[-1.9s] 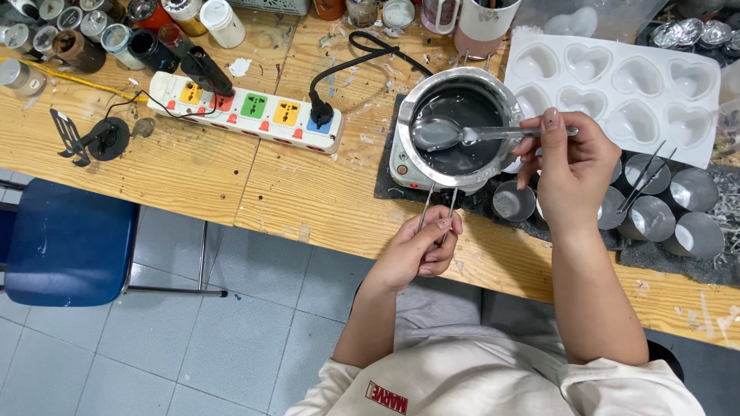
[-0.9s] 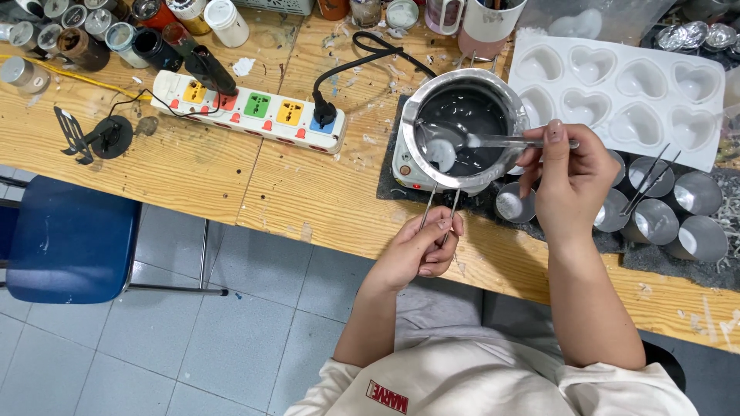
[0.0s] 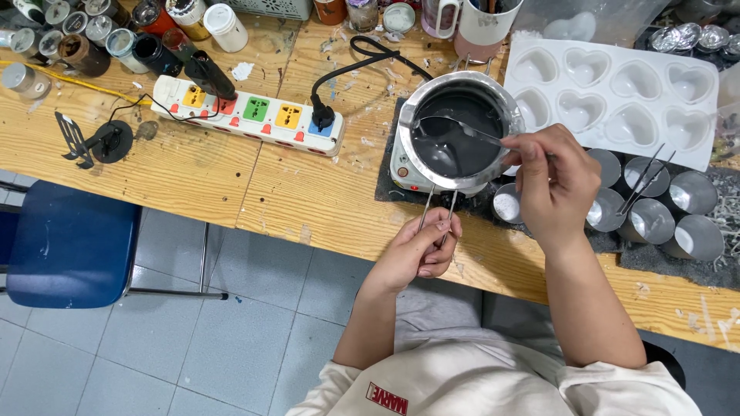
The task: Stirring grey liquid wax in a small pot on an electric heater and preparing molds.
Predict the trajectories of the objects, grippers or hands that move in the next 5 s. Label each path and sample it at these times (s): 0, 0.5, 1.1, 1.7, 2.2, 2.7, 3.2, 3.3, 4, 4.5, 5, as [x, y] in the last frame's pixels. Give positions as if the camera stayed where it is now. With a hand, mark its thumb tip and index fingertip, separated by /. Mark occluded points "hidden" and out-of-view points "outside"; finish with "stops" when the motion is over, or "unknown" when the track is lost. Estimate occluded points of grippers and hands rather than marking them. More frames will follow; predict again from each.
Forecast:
metal spoon: [483, 136] [474, 146] [484, 139] [482, 147] [489, 152] [508, 147] [490, 151] [495, 155] [511, 140] [498, 159] [491, 152]
right hand: [526, 138]/[511, 143] [498, 159]/[498, 160] [542, 144]/[522, 149] [504, 142]/[497, 146] [548, 144]/[529, 152] [531, 137]/[521, 146] [553, 133]/[528, 149] [556, 137]/[531, 151] [539, 151]/[534, 156] [545, 143]/[524, 156] [554, 139]/[531, 151]

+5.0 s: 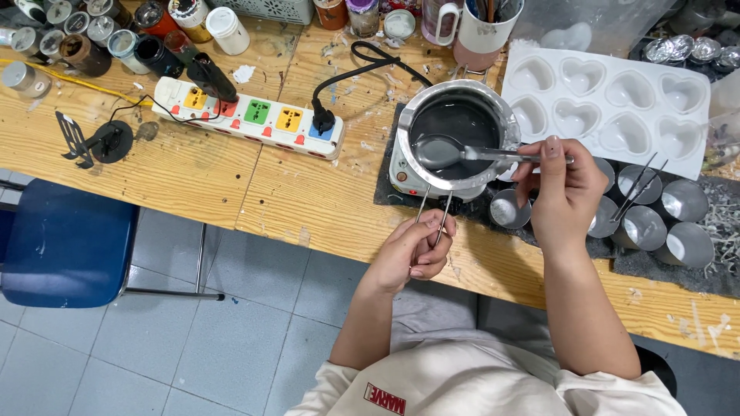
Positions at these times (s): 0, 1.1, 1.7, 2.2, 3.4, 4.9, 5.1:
metal spoon: [490, 154] [485, 156] [509, 143] [485, 152] [517, 129] [504, 159] [497, 171]
right hand: [552, 142]/[529, 153] [532, 147]/[516, 152] [521, 144]/[516, 145] [533, 139]/[516, 145] [540, 140]/[535, 142] [520, 156]/[513, 163] [529, 161]/[515, 166]

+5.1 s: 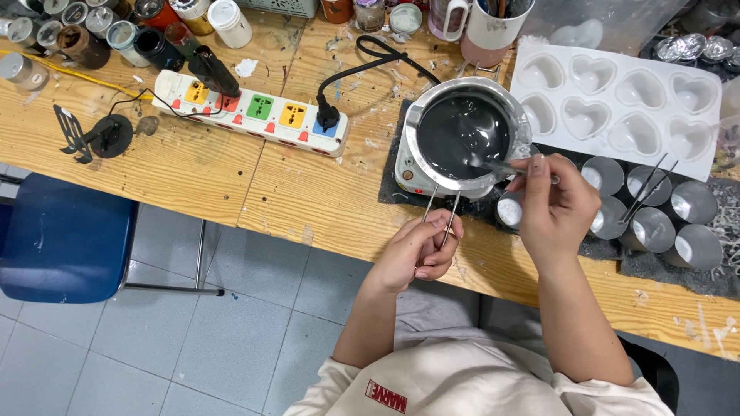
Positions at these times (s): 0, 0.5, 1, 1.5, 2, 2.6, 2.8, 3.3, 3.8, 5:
metal spoon: [504, 169] [508, 170] [524, 152] [506, 166] [504, 157] [506, 147] [499, 153] [535, 141] [499, 139] [506, 169]
right hand: [538, 159]/[523, 164] [573, 160]/[549, 168] [542, 156]/[535, 161] [560, 151]/[538, 163] [559, 153]/[541, 158] [530, 144]/[517, 147] [543, 143]/[523, 149] [570, 144]/[558, 151] [535, 134]/[523, 139] [566, 156]/[542, 165]

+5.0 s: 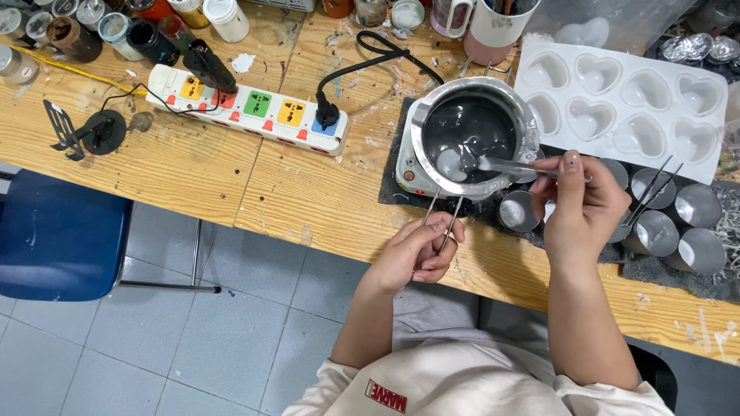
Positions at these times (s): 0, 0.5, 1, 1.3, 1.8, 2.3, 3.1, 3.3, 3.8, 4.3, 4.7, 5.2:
metal spoon: [510, 168] [517, 161] [531, 174] [516, 171] [511, 172] [498, 185] [515, 180] [514, 172] [629, 173] outside outside [566, 130]
small steel pot with wire handle: [472, 136] [475, 139] [477, 141] [476, 141] [476, 141] [475, 142] [474, 141] [475, 141] [469, 137] [450, 129] [446, 133] [463, 133]
left hand: [442, 220]/[457, 239] [437, 223]/[455, 242] [437, 227]/[456, 244] [437, 227]/[456, 244] [438, 226]/[457, 244] [437, 227]/[456, 244] [438, 224]/[457, 242] [438, 224]/[456, 242] [435, 223]/[451, 238] [412, 212]/[431, 226] [411, 214]/[430, 226] [428, 216]/[445, 234]
right hand: [572, 156]/[547, 164] [585, 156]/[565, 161] [559, 161]/[547, 175] [582, 156]/[551, 171] [584, 171]/[554, 182] [547, 207]/[536, 209] [585, 179]/[557, 186] [591, 157]/[556, 172] [735, 183]/[687, 193] outside outside [601, 157]/[596, 153]

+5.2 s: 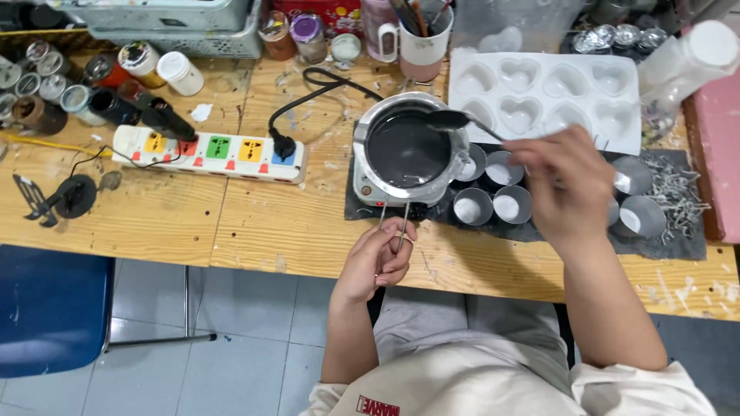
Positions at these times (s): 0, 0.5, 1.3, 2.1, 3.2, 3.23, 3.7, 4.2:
metal spoon: [488, 131] [449, 148] [460, 148] [454, 140] [455, 128] [455, 131] [455, 160] [466, 145]
right hand: [521, 149]/[516, 146] [480, 127]/[466, 137] [481, 131]/[471, 141] [488, 130]/[477, 136] [478, 139]/[473, 137] [472, 143]/[469, 140] [494, 138]/[478, 155] [521, 131]/[507, 140]

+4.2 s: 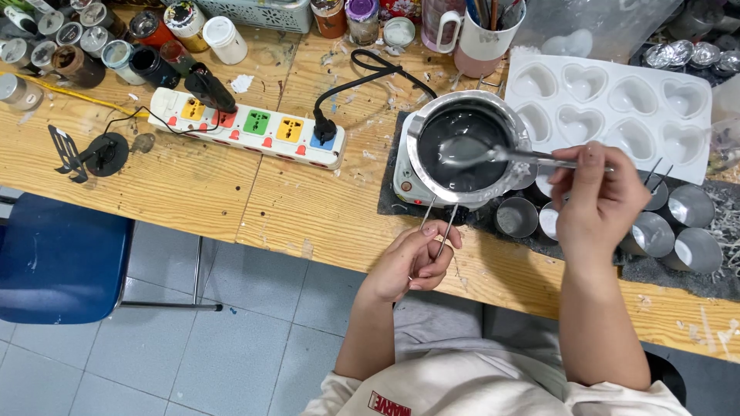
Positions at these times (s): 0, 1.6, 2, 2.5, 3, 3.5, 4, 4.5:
metal spoon: [523, 157] [511, 165] [503, 166] [526, 166] [491, 165] [526, 156] [520, 136] [504, 155]
right hand: [590, 150]/[570, 157] [546, 155]/[532, 166] [558, 152]/[535, 160] [581, 150]/[560, 165] [508, 185]/[505, 170] [558, 141]/[544, 147] [559, 141]/[546, 149] [557, 140]/[533, 151]

